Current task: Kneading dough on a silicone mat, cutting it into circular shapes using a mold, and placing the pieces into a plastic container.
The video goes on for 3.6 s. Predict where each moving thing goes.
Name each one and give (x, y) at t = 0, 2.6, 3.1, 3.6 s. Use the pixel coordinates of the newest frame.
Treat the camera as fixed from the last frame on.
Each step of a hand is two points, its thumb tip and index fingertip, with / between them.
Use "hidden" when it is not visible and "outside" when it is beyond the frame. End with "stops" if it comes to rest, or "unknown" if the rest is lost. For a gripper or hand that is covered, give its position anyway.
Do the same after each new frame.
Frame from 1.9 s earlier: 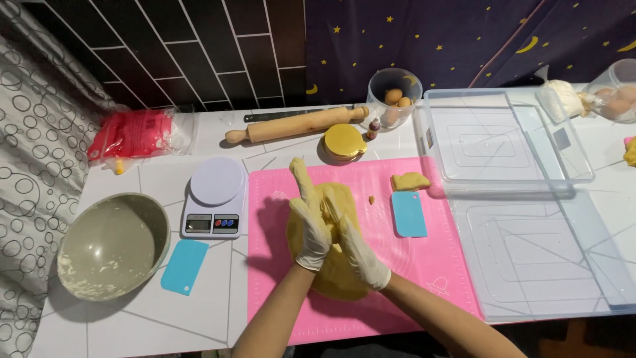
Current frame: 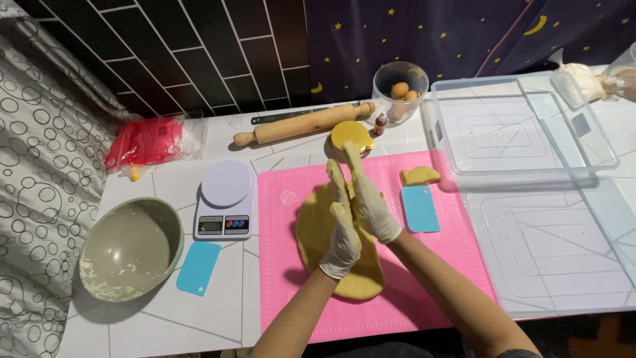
small yellow dough ball: (351, 190) (342, 227) hidden hidden
left hand: (371, 206)/(360, 172) (313, 195)/(312, 160) (342, 201)/(336, 162) (321, 191)/(340, 168)
right hand: (342, 195)/(340, 158) (350, 215)/(334, 197) (357, 189)/(349, 153) (359, 190)/(351, 161)

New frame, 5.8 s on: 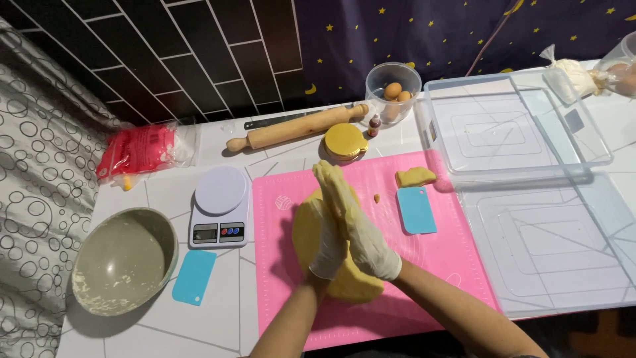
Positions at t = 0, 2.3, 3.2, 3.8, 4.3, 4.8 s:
left hand: (334, 205)/(326, 176) (309, 188)/(308, 159) (321, 211)/(346, 188) (324, 196)/(307, 165) (328, 223)/(334, 174) (317, 201)/(331, 178)
right hand: (346, 199)/(338, 172) (357, 212)/(337, 201) (337, 211)/(332, 168) (345, 222)/(332, 191) (357, 190)/(346, 160) (342, 225)/(335, 186)

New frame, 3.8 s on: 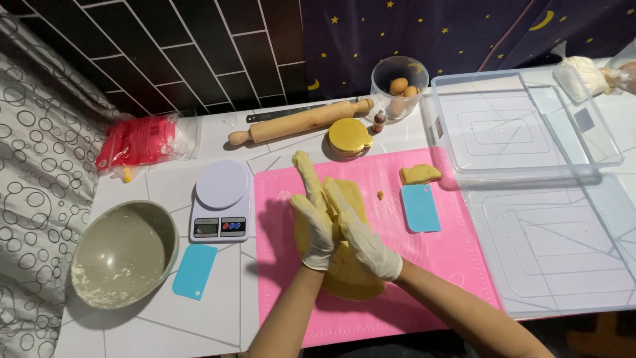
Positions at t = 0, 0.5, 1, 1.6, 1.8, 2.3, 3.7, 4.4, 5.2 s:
small yellow dough ball: (336, 229) (341, 227) (346, 226) (343, 227) (345, 227) (348, 226) (357, 193) hidden hidden
left hand: (328, 193)/(312, 160) (333, 220)/(339, 170) (320, 197)/(336, 174) (315, 207)/(319, 161) (315, 210)/(318, 167) (320, 215)/(320, 165) (356, 216)/(338, 171) (323, 211)/(335, 170) (335, 205)/(324, 161)
right hand: (350, 219)/(337, 187) (361, 187)/(351, 156) (347, 222)/(341, 182) (349, 210)/(343, 205) (343, 200)/(342, 176) (366, 215)/(353, 202) (352, 171)/(362, 142) (341, 199)/(348, 166) (338, 204)/(344, 170)

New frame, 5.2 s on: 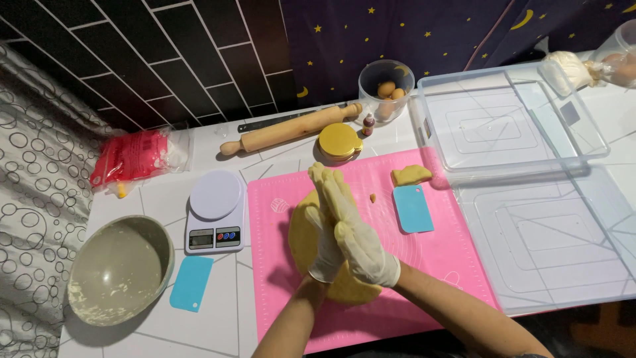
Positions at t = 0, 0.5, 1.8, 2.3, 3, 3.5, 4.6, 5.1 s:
small yellow dough ball: hidden (345, 229) hidden (340, 230) (359, 217) (327, 226) (363, 189) (360, 192)
left hand: (321, 212)/(308, 168) (301, 230)/(303, 170) (357, 200)/(336, 186) (323, 209)/(303, 174) (340, 217)/(336, 176) (275, 200)/(272, 172) (335, 179)/(333, 160) (341, 140)/(324, 137)
right hand: (326, 210)/(330, 176) (373, 201)/(330, 191) (356, 207)/(338, 176) (341, 236)/(348, 206) (352, 200)/(357, 162) (336, 222)/(326, 210) (364, 183)/(357, 177) (362, 186)/(355, 179)

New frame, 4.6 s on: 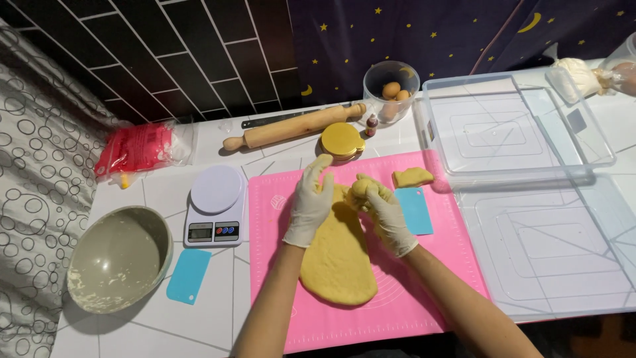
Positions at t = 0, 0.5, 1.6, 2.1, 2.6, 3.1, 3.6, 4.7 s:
small yellow dough ball: (364, 189) (360, 191) (347, 196) (346, 197) (347, 197) (341, 195) (352, 206) (351, 209)
round gold disc with tab: (341, 138) (338, 131) (341, 184) (338, 183) (340, 188) (335, 187) (350, 196) (349, 201)
left hand: (336, 177)/(334, 158) (344, 139)/(326, 135) (334, 188)/(341, 183) (358, 196)/(344, 177) (341, 193)/(339, 182) (351, 199)/(337, 181) (360, 203)/(351, 188) (359, 197)/(354, 193)
right hand: (364, 183)/(358, 176) (363, 186)/(356, 178) (346, 198)/(355, 180) (342, 208)/(351, 179) (339, 207)/(350, 183) (347, 203)/(359, 174) (349, 200)/(362, 200) (352, 189)/(348, 199)

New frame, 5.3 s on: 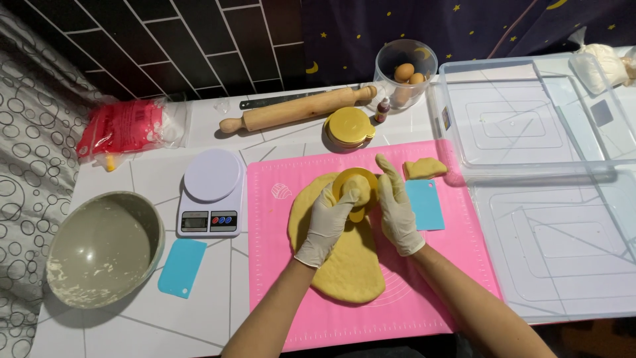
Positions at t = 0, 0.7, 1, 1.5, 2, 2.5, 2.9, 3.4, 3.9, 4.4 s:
small yellow dough ball: (357, 189) (350, 188) (363, 194) (363, 194) (359, 196) (359, 193) (360, 202) (359, 198) (356, 191) (358, 193)
left hand: (368, 191)/(357, 179) (337, 179)/(343, 180) (375, 196)/(363, 180) (380, 197)/(365, 181) (374, 196)/(361, 181) (361, 184)/(355, 176) (366, 188)/(358, 184) (381, 209)/(362, 181) (371, 193)/(357, 178) (362, 191)/(351, 175)
right hand: (382, 180)/(375, 161) (361, 193)/(372, 161) (360, 184)/(365, 171) (365, 181)/(367, 186) (360, 180)/(362, 187) (359, 201)/(369, 183) (358, 189)/(357, 185) (366, 183)/(367, 186) (362, 183)/(361, 177) (355, 186)/(357, 178)

